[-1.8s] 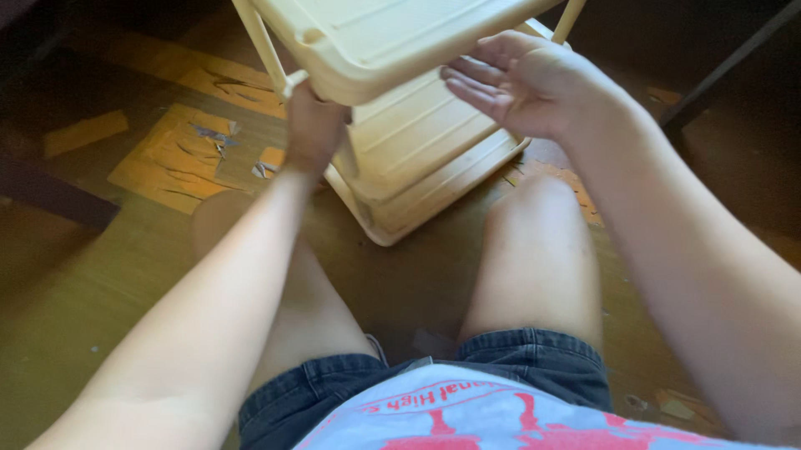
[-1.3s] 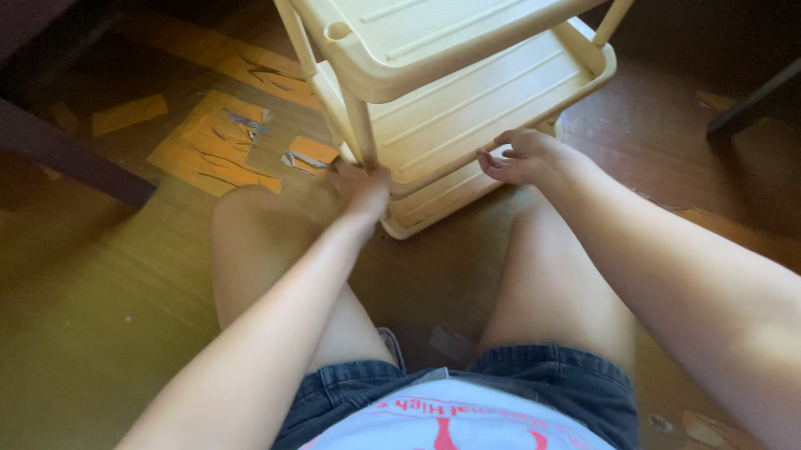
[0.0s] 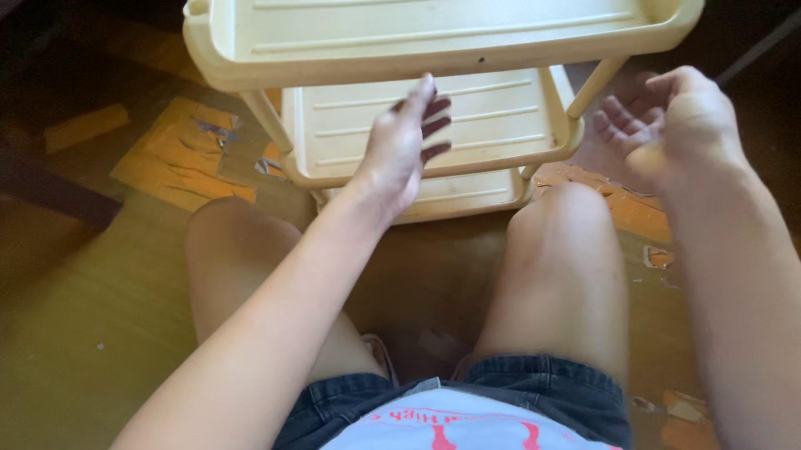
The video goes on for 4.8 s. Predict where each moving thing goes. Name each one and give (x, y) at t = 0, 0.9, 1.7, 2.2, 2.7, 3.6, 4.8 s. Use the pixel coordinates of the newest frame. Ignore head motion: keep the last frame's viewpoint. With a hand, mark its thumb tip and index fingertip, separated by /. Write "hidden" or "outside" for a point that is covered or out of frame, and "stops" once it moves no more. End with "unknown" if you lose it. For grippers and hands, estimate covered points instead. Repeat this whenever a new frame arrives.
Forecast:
cream plastic tiered rack: (432, 131) (395, 120) (349, 159) (429, 167) (457, 150) (446, 133) (379, 131)
cream ribbed plastic tray: (438, 19) (367, 21) (355, 48) (461, 44) (473, 42) (482, 18) (360, 21)
cream plastic rod: (265, 117) (208, 62) (186, 71) (273, 63) (342, 57) (333, 22) hidden
left hand: (424, 87)/(436, 95) (281, 25)/(312, 35) (390, 90)/(408, 98) (393, 72)/(428, 73) (400, 69)/(407, 100) (386, 40)/(414, 77) (355, 81)/(369, 90)
right hand: (657, 84)/(645, 82) (554, 57)/(551, 37) (470, 125)/(467, 100) (461, 137)/(470, 113) (422, 128)/(418, 120) (409, 115)/(405, 115) (494, 60)/(487, 46)

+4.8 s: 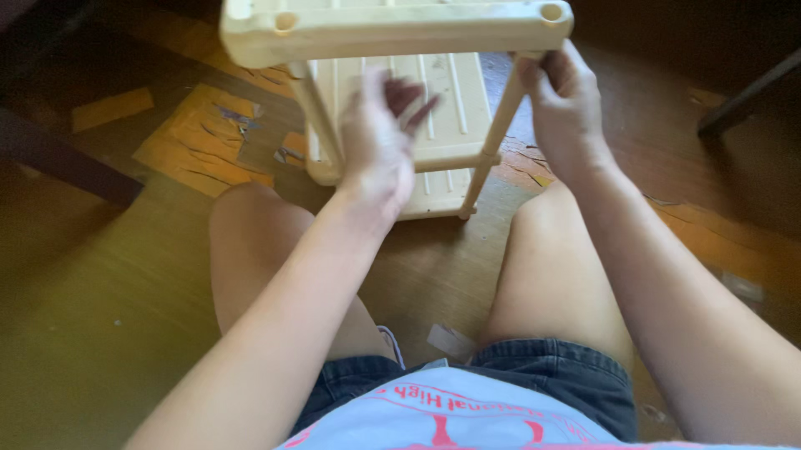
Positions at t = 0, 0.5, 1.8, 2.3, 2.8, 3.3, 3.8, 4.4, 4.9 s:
cream plastic tiered rack: (407, 125) (389, 138) (405, 132) (388, 137) (392, 135) (449, 139) (471, 156) (450, 138) (464, 123)
cream ribbed plastic tray: (394, 15) (363, 17) hidden outside outside outside outside outside outside
left hand: (385, 75)/(398, 84) (470, 47)/(474, 58) unknown
right hand: (524, 60)/(518, 45) (492, 90)/(496, 64) (466, 90)/(470, 110) (547, 65)/(521, 67) outside (701, 7)/(645, 12) (596, 27)/(570, 38) (627, 22)/(623, 12) (736, 13)/(736, 3)

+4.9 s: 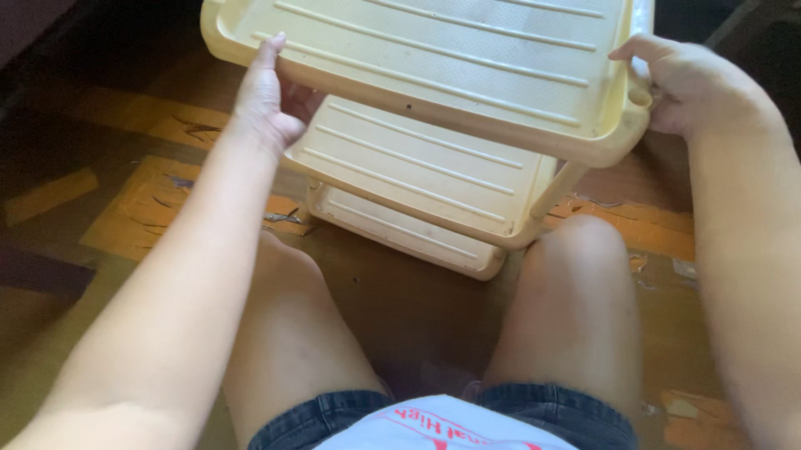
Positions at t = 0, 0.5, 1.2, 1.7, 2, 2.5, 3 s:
cream plastic tiered rack: (419, 169) (409, 173) (445, 178) stops
cream ribbed plastic tray: (438, 50) (443, 59) (477, 55) (496, 47) (506, 54) (486, 71) (516, 71)
cream plastic rod: hidden hidden (271, 129) (338, 162) (410, 224) stops
left hand: (280, 36)/(293, 49) (297, 54)/(300, 53) (294, 58)/(321, 52) (300, 110)/(288, 77) (320, 97)/(320, 75) (274, 41)/(320, 54) outside
right hand: (624, 48)/(622, 39) (507, 137)/(488, 144) (667, 12)/(635, 22) outside/(658, 19) (637, 34)/(627, 41) (604, 61)/(602, 43) (634, 88)/(637, 68)

